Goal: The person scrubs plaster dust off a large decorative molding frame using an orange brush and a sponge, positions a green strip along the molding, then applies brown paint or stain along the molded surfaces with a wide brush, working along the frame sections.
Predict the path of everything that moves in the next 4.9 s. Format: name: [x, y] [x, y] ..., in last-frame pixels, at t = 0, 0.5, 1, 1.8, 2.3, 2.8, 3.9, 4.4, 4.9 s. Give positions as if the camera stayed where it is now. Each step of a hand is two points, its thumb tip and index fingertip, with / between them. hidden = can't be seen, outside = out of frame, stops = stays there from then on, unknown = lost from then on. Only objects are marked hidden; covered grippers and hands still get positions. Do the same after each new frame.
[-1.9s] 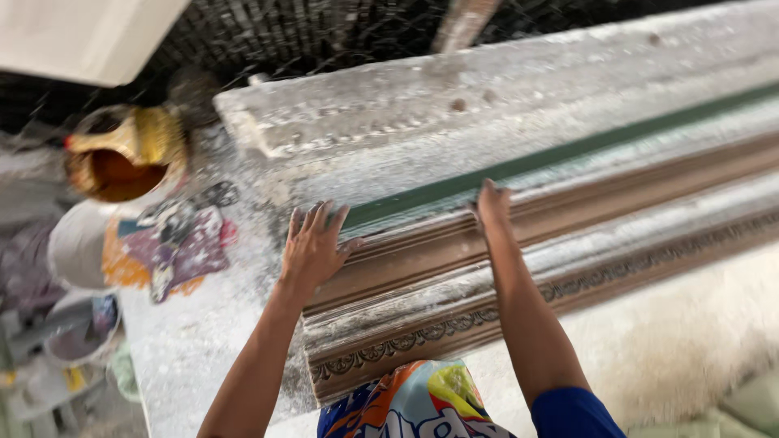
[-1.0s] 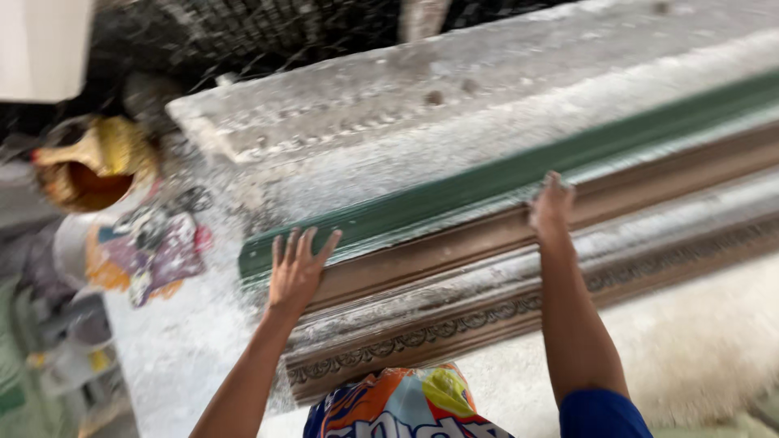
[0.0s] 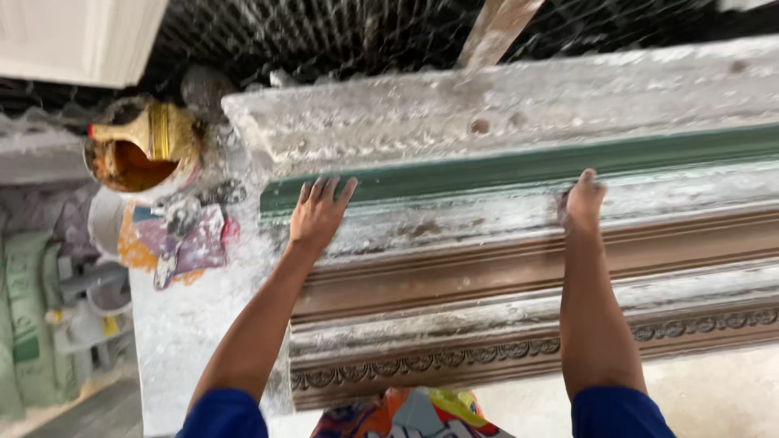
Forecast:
long green molding strip: [536, 168] [563, 206] [594, 175] [621, 185] stops
brown ornate mold with gray spotted back: [511, 107] [511, 107] [511, 107] [581, 102] [600, 129] [657, 145] [670, 134] [760, 127] outside
dark teal mold with gray back: hidden hidden hidden hidden hidden hidden hidden [642, 99] [661, 106]
pale olive mold with whitish back: hidden hidden hidden hidden [581, 99] [581, 99] [643, 93] [703, 101] [747, 102]
left hand: [333, 206]/[350, 181] [301, 254]/[319, 226] [357, 238]/[362, 198] [378, 134]/[354, 76] [390, 154]/[362, 139] [385, 209]/[384, 195] [536, 100]/[549, 78] [532, 118]/[546, 108] [540, 129]/[562, 109]
right hand: [594, 163]/[595, 173] [566, 205]/[555, 219] [603, 169]/[580, 184] [575, 121]/[580, 116] [685, 142]/[682, 137] outside [778, 123]/outside [769, 138]/outside [769, 143]/[762, 145]

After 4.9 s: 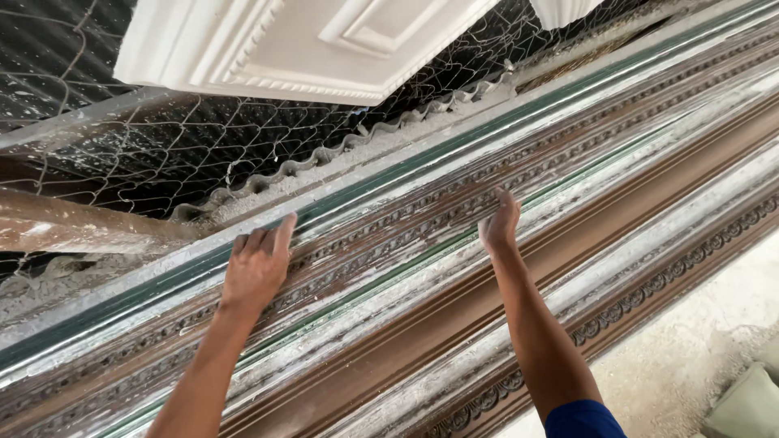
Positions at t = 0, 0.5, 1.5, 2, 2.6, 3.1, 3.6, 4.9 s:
brown ornate mold with gray spotted back: [426, 221] [392, 246] stops
dark teal mold with gray back: [414, 168] [410, 162] [383, 181] [366, 190] [356, 196] [376, 176] [383, 162] [316, 181]
pale olive mold with whitish back: [420, 183] [366, 227] [366, 227] [366, 227] [366, 227] [366, 227] [366, 227] [352, 229]
left hand: [277, 247]/[288, 222] [288, 247]/[294, 223] [322, 237]/[307, 222] [319, 246]/[309, 222] [306, 238]/[307, 223] [285, 208]/[288, 200] [300, 179]/[295, 177] [302, 276]/[305, 245]
right hand: [500, 180]/[499, 182] [502, 206]/[512, 229] [466, 165]/[478, 160] [461, 182]/[476, 215] [426, 180]/[428, 168] [412, 138]/[418, 137] [421, 113]/[426, 121] [417, 220]/[411, 195]

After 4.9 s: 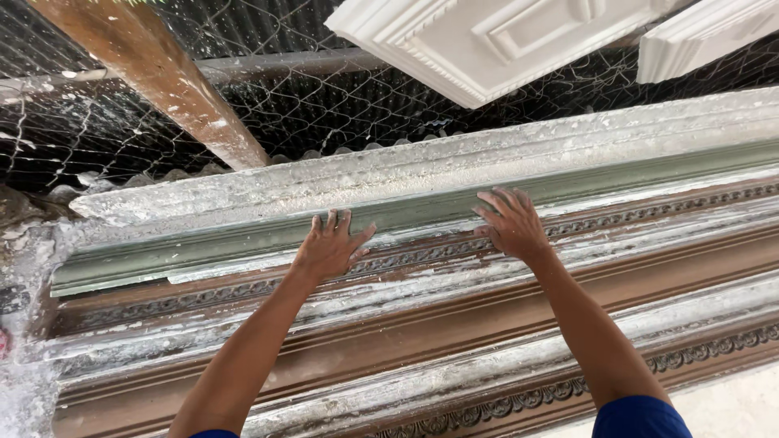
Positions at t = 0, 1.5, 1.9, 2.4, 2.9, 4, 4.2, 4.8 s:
long green molding strip: hidden hidden hidden [462, 240] [462, 240] [462, 240] [462, 240] [394, 253]
brown ornate mold with gray spotted back: [426, 255] [426, 255] [427, 243] [423, 193] [416, 169] [415, 163] [394, 151] [394, 151]
pale olive mold with whitish back: [426, 212] [415, 181] [426, 178] [426, 178] hidden hidden hidden hidden
left hand: [362, 248]/[372, 221] [349, 200]/[347, 169] [327, 292]/[343, 268] [314, 220]/[326, 210] [317, 178]/[310, 165] [328, 177]/[309, 140] [333, 183]/[318, 148] [152, 301]/[113, 286]
right hand: [476, 227]/[476, 204] [524, 154]/[566, 148] [556, 231]/[555, 236] [566, 153]/[559, 164] [549, 114]/[538, 138] [521, 138]/[551, 115] [495, 151]/[530, 125] [432, 262]/[443, 242]

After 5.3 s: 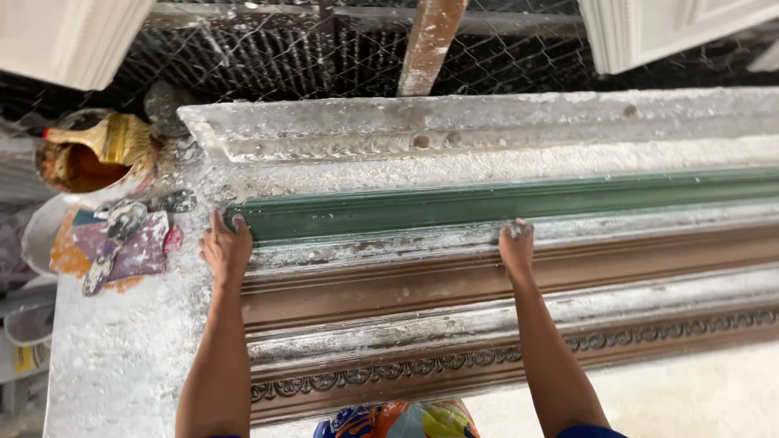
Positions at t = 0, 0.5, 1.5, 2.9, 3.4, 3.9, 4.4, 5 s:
long green molding strip: [511, 203] [515, 225] [458, 266] [501, 259] stops
purple plaster-stained scraper: [131, 246] [131, 246] [131, 246] [209, 210] [332, 177] [405, 171] [483, 187] [530, 184]
left hand: [240, 212]/[220, 203] [225, 244]/[220, 251] [238, 287]/[235, 288] [211, 202]/[201, 198] [329, 183]/[330, 177] [416, 167]/[407, 165] [497, 170]/[490, 164] [552, 176]/[533, 171]
right hand: [504, 219]/[520, 210] [550, 230]/[541, 230] [523, 252]/[533, 278] [431, 239]/[435, 240] [431, 238]/[433, 239] [488, 226]/[489, 227] [572, 214]/[573, 203] [608, 213]/[609, 204]

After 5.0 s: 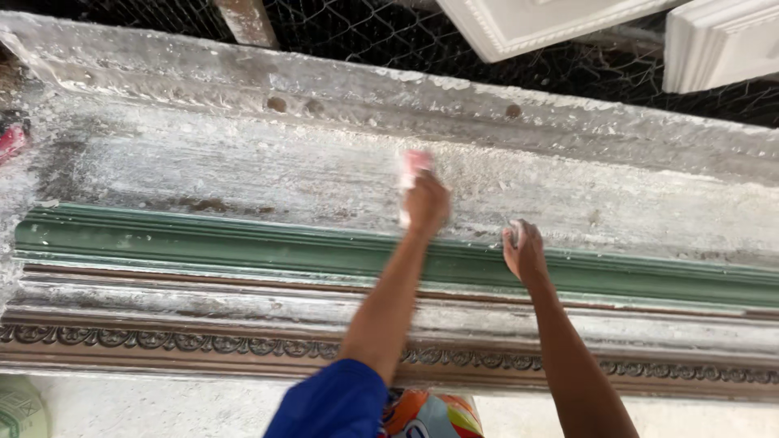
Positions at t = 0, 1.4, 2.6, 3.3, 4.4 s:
purple plaster-stained scraper: [415, 176] [522, 176] [650, 200] [609, 194] outside
left hand: [436, 171]/[425, 164] [565, 173]/[531, 178] [666, 189]/[651, 185] [641, 189]/[616, 187] outside
right hand: [504, 226]/[510, 216] [689, 233]/[699, 217] [740, 271]/[743, 267] outside outside

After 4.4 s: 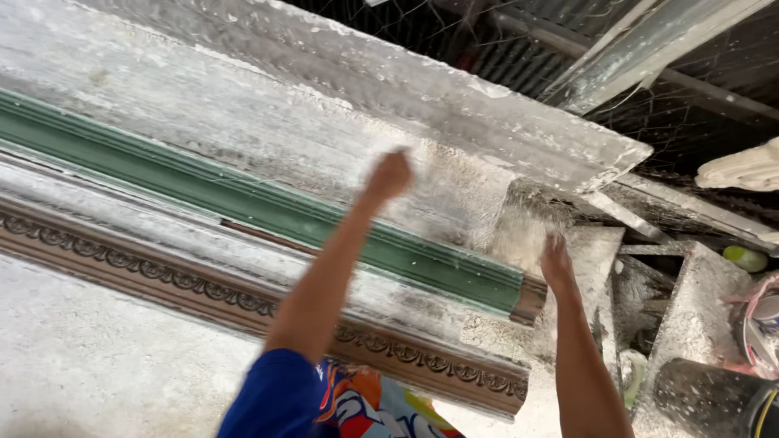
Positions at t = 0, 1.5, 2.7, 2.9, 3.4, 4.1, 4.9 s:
purple plaster-stained scraper: [397, 158] [389, 216] outside outside outside outside outside
left hand: [421, 157]/[404, 133] [388, 217]/[393, 213] outside outside outside outside outside
right hand: [548, 225]/[552, 224] [496, 243]/[503, 241] outside outside outside outside outside

